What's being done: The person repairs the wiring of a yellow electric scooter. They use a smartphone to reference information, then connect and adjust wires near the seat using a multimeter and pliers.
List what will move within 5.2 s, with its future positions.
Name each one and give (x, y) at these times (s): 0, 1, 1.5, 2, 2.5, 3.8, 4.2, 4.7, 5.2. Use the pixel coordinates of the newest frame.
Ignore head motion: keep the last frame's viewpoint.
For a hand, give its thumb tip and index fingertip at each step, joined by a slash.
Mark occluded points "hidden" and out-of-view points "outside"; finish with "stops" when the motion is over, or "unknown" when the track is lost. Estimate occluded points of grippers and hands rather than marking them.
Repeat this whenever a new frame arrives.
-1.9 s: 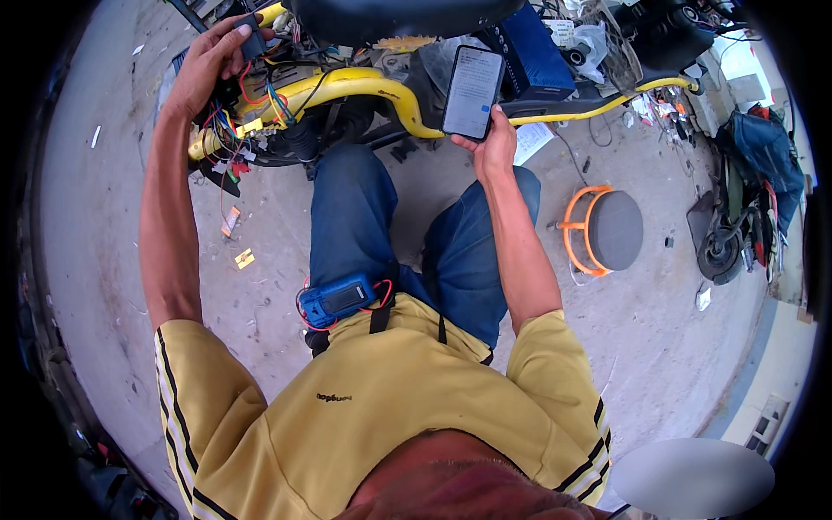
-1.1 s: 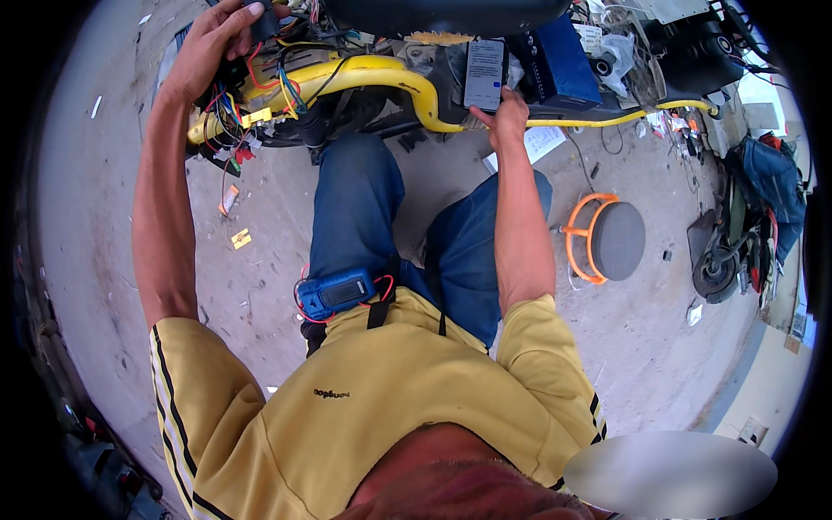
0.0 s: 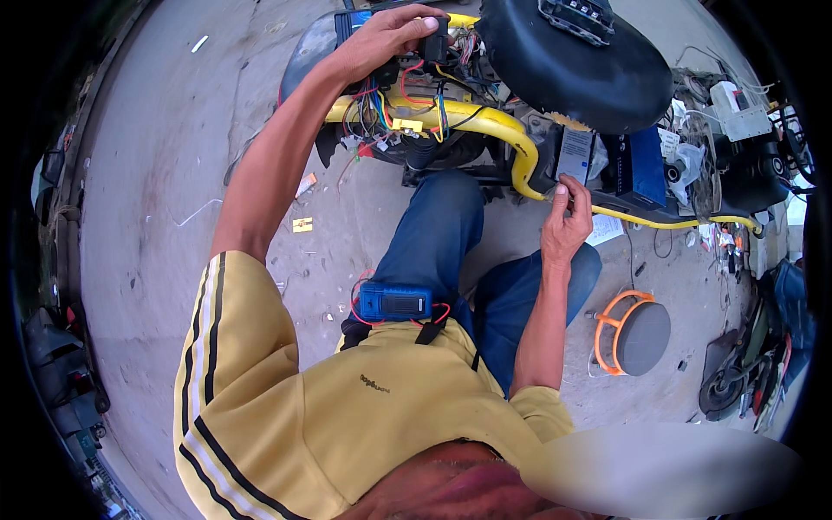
small black wired module: (435, 39) (434, 54) (449, 66) (442, 64) (436, 56) (440, 65) (433, 60) (431, 52) (419, 50)
left hand: (435, 24)/(445, 18) (446, 29)/(440, 42) (462, 43)/(452, 43) (474, 44)/(451, 49) (435, 69)/(452, 42) (463, 39)/(446, 45) (456, 35)/(437, 39) (435, 60)/(434, 29) (427, 62)/(427, 32)
right hand: (560, 186)/(563, 176) (414, 59)/(425, 54) (413, 69)/(421, 61) (416, 72)/(424, 56) (406, 70)/(413, 63) (409, 79)/(415, 75) (407, 77)/(415, 61) (415, 60)/(430, 35) (412, 60)/(421, 38)

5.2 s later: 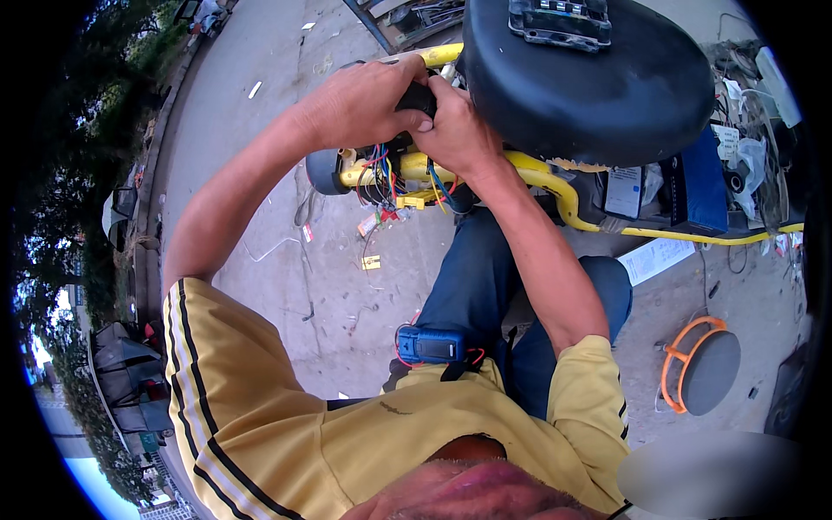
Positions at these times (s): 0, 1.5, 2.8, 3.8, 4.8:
small black wired module: (417, 100) (397, 118) (407, 96) (409, 106) (417, 103)
left hand: (425, 115)/(419, 80) (429, 136)/(400, 101) (418, 94)/(381, 91) (408, 89)/(411, 83) (410, 76)/(410, 82)
right hand: (415, 111)/(419, 85) (395, 134)/(398, 111) (394, 103)/(409, 83) (388, 123)/(399, 120) (397, 131)/(403, 118)

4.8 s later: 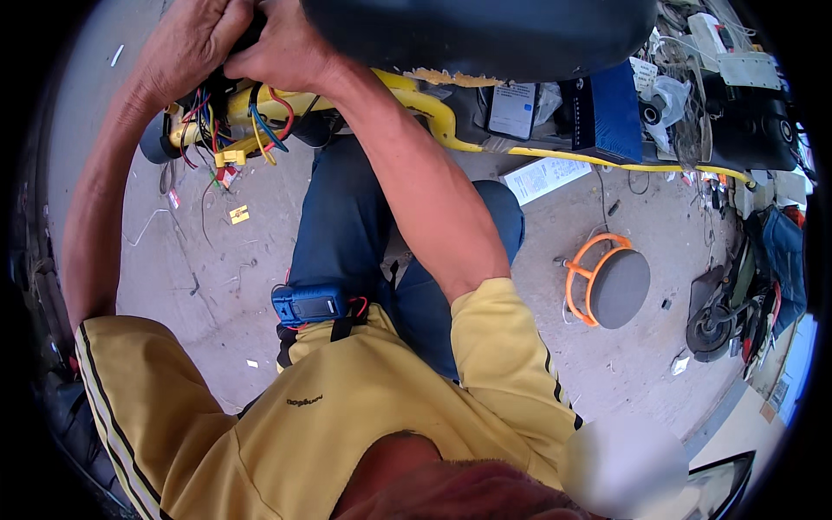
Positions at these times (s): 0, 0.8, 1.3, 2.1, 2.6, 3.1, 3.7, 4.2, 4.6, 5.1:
small black wired module: (250, 29) (270, 25) (288, 8) (283, 4) (278, 20) (266, 21) (265, 19) (255, 27) (230, 29) (219, 8)
left hand: outside/(243, 5) (238, 39)/outside (274, 20)/outside outside outside outside (247, 45)/outside (244, 51)/(240, 9) (254, 32)/(226, 17) (238, 11)/(229, 1)
right hand: (226, 67)/(235, 50) (252, 59)/(255, 48) (250, 36)/outside (228, 32)/outside (252, 46)/(259, 36) (240, 50)/(253, 37) (234, 40)/(253, 12) (245, 40)/(258, 12) (219, 48)/(222, 27) (210, 47)/(218, 18)

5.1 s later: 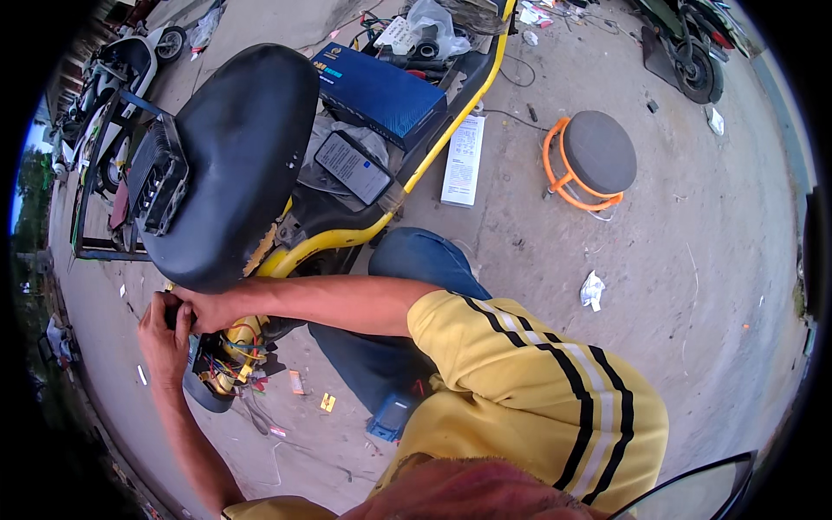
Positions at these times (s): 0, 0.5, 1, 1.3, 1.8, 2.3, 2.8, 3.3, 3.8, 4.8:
small black wired module: (172, 313) (178, 318) (173, 311) (173, 312) (175, 326) (170, 327) (168, 333) (161, 325) (164, 322) (173, 320)
clear plastic bag: (435, 26) (435, 26) (435, 26) (435, 26) (435, 26) (435, 26) (435, 26) (435, 26) (417, 24) (436, 20)
left hand: (181, 308)/(171, 307) (183, 322)/(172, 308) (183, 317)/(172, 301) (182, 321)/(171, 304) (182, 331)/(169, 315) (179, 326)/(169, 314) (179, 330)/(171, 320) (174, 321)/(163, 311) (174, 319)/(159, 310) (182, 323)/(168, 309)
right hand: (190, 333)/(177, 317) (213, 339)/(191, 300) (429, 243)/(426, 240) (452, 75)/(443, 74) (435, 86)/(433, 84) (421, 68)/(418, 68) (427, 59)/(411, 54) (448, 47)/(445, 31) (419, 15)/(417, 9) (415, 37)/(404, 23)

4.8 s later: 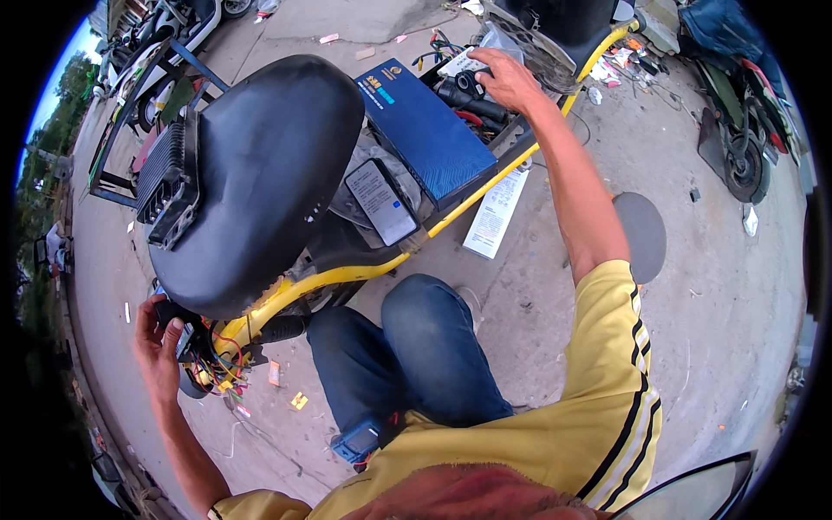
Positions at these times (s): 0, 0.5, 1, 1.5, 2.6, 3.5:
small black wired module: (168, 313) (166, 321) (161, 326) (162, 330) (168, 297) (180, 287)
left hand: (176, 321)/(164, 300) (175, 327)/(162, 308) (172, 332)/(158, 314) (171, 331)/(158, 314) (176, 302)/(167, 281) (169, 283)/(170, 269)
right hand: (481, 74)/(472, 55) (463, 80)/(444, 68) (451, 98)/(444, 88) (457, 88)/(445, 81) (468, 265)/(464, 258) (182, 333)/(158, 287)

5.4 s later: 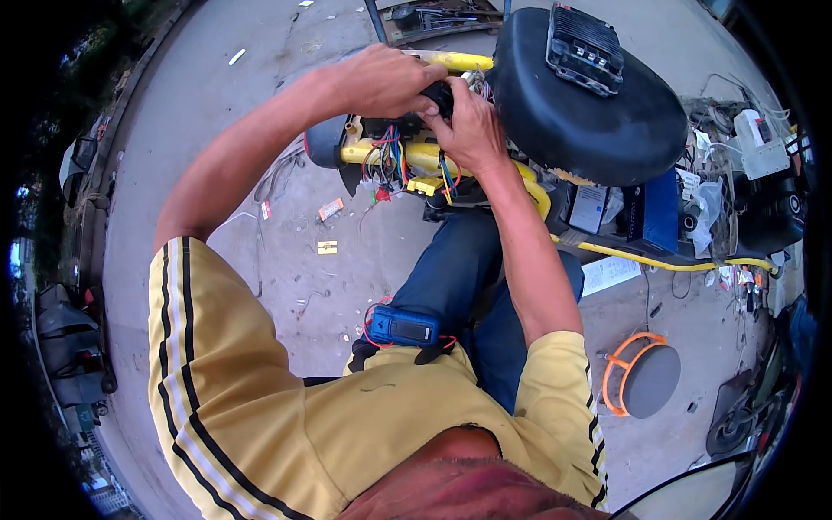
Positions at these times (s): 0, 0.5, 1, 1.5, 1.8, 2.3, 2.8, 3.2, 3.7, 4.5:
small black wired module: (438, 97) (430, 100) (424, 109) (420, 108) (419, 109) (416, 108) (423, 105) (422, 110) (423, 106) (404, 59)
left hand: (430, 109)/(433, 77) (427, 115)/(417, 85) (426, 127)/(417, 94) (424, 130)/(415, 98) (429, 127)/(401, 101) (421, 128)/(409, 100) (440, 125)/(411, 101) (433, 131)/(408, 104) (432, 123)/(406, 94) (411, 87)/(412, 64)
right hand: (422, 109)/(445, 87) (426, 110)/(446, 97) (416, 118)/(434, 99) (416, 116)/(436, 103) (420, 118)/(437, 103) (415, 117)/(433, 104) (430, 112)/(439, 96) (424, 117)/(436, 106) (426, 109)/(439, 97) (514, 177)/(527, 141)

